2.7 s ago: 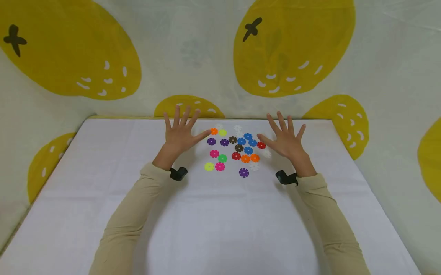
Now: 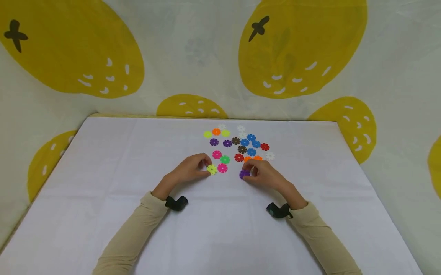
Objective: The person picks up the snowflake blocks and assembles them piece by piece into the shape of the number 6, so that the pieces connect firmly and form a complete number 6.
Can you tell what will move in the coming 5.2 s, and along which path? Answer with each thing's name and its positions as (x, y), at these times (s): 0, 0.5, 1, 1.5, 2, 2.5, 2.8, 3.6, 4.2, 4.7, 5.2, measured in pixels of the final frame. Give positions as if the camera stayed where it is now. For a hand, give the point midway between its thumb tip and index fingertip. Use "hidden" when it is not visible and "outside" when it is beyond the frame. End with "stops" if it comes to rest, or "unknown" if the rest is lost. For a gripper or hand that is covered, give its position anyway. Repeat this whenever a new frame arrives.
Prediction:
yellow snowflake block: (212, 170) (218, 169) (220, 165) (220, 165) (219, 167) (219, 168) (217, 171) (214, 171) stops
purple snowflake block: (245, 175) (240, 172) (229, 164) (227, 164) (225, 166) (225, 165) (223, 167) (218, 163) stops
left hand: (214, 170) (221, 169) (222, 166) (220, 167) (222, 170) (223, 170) (221, 164) (220, 161) stops
right hand: (248, 176) (242, 169) (235, 161) (231, 162) (230, 164) (229, 163) (227, 165) (226, 168) (228, 168) (231, 158) (229, 159)

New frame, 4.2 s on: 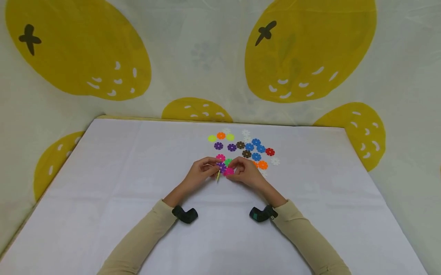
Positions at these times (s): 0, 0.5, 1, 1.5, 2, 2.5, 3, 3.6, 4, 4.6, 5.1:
pink snowflake block: (229, 172) (230, 165) (228, 165) (228, 165) (228, 166) (227, 167) (225, 168) (225, 166) stops
right hand: (232, 172) (235, 162) (234, 164) (234, 164) (234, 166) (232, 169) (233, 165) (233, 164) (235, 161) (238, 155) (238, 156)

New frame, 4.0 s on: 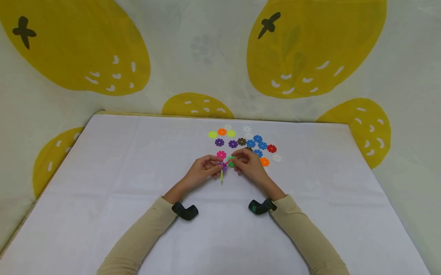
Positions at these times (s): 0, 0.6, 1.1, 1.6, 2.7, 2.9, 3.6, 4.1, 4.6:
yellow snowflake block: (222, 176) (220, 174) (219, 175) (219, 176) (218, 186) stops
purple snowflake block: (223, 167) (222, 166) (222, 165) (221, 168) (216, 179) stops
pink snowflake block: (227, 162) (227, 160) (227, 162) (227, 163) (220, 172) stops
green snowflake block: (231, 162) (234, 156) (233, 157) (232, 159) (224, 165) stops
right hand: (236, 158) (239, 152) (239, 153) (236, 155) (229, 163) (230, 162) (247, 159) stops

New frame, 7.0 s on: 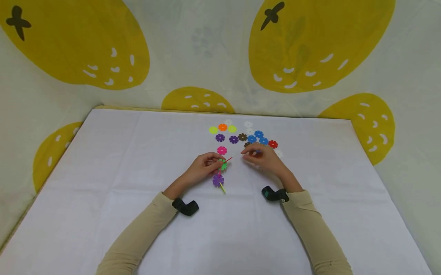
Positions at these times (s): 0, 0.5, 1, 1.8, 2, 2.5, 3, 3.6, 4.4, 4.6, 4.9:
purple snowflake block: (218, 180) (218, 180) (219, 180) (219, 179) (219, 179) (218, 181) (218, 182) (217, 181) (216, 190) stops
pink snowflake block: (219, 173) (219, 173) (218, 172) (219, 171) (218, 172) (220, 173) (219, 174) (219, 173) (216, 183) stops
green snowflake block: (223, 166) (223, 166) (223, 165) (223, 164) (223, 164) (224, 166) (224, 166) (223, 167) (216, 175) stops
red snowflake block: (228, 160) (228, 160) (227, 159) (229, 158) (229, 159) (229, 161) (229, 162) (228, 162) (221, 169) (221, 169) hidden
orange snowflake block: hidden (255, 158) (256, 159) (242, 153) (239, 155) (237, 157) (236, 159) (234, 159) (227, 163) stops
right hand: (248, 156) (258, 158) (261, 160) (248, 150) (244, 152) (242, 153) (241, 154) (238, 155) (234, 161) (236, 159) (244, 154)

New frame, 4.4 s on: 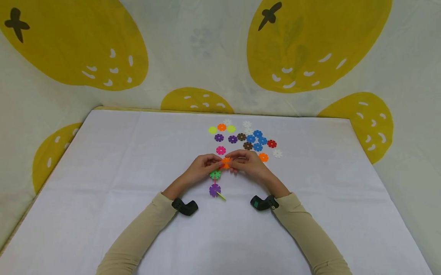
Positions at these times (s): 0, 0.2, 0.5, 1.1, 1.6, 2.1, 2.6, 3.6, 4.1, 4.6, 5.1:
brown snowflake block: (247, 145) (247, 145) (247, 145) (247, 145) (246, 150) (245, 153) (240, 157) (233, 162) (230, 161) (228, 160) (226, 155)
right hand: (233, 161) (235, 159) (243, 153) (251, 147) (251, 151) (248, 152) (244, 156) (237, 163) (235, 163) (244, 162) (260, 159)

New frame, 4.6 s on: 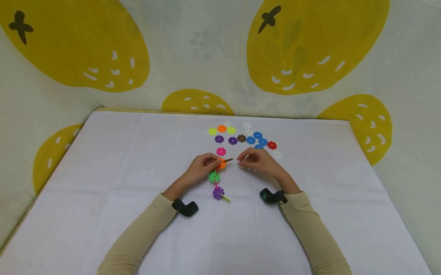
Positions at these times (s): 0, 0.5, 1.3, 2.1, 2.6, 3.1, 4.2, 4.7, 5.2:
yellow snowflake block: (225, 199) (230, 195) (230, 195) (231, 196) (231, 196) (231, 197) (234, 195) (236, 198) (236, 198)
purple snowflake block: (218, 193) (221, 190) (222, 190) (223, 191) (223, 191) (223, 192) (225, 194) (227, 198) (227, 198)
pink snowflake block: (216, 185) (218, 182) (219, 183) (219, 184) (219, 184) (219, 185) (220, 188) (220, 193) (220, 193)
green snowflake block: (214, 177) (215, 175) (215, 176) (217, 177) (217, 177) (216, 178) (215, 182) (215, 187) (214, 187)
red snowflake block: hidden hidden hidden hidden hidden (218, 171) (216, 175) (215, 180) (214, 180)
orange snowflake block: (221, 164) (220, 162) (221, 162) (222, 163) (222, 163) (222, 164) (218, 168) (216, 173) (216, 174)
white snowflake block: hidden hidden (264, 166) (253, 158) (241, 156) (235, 155) (230, 159) (228, 163) (227, 163)
right hand: (244, 163) (260, 160) (268, 168) (258, 157) (247, 152) (243, 153) (237, 156) (236, 160) (245, 158)

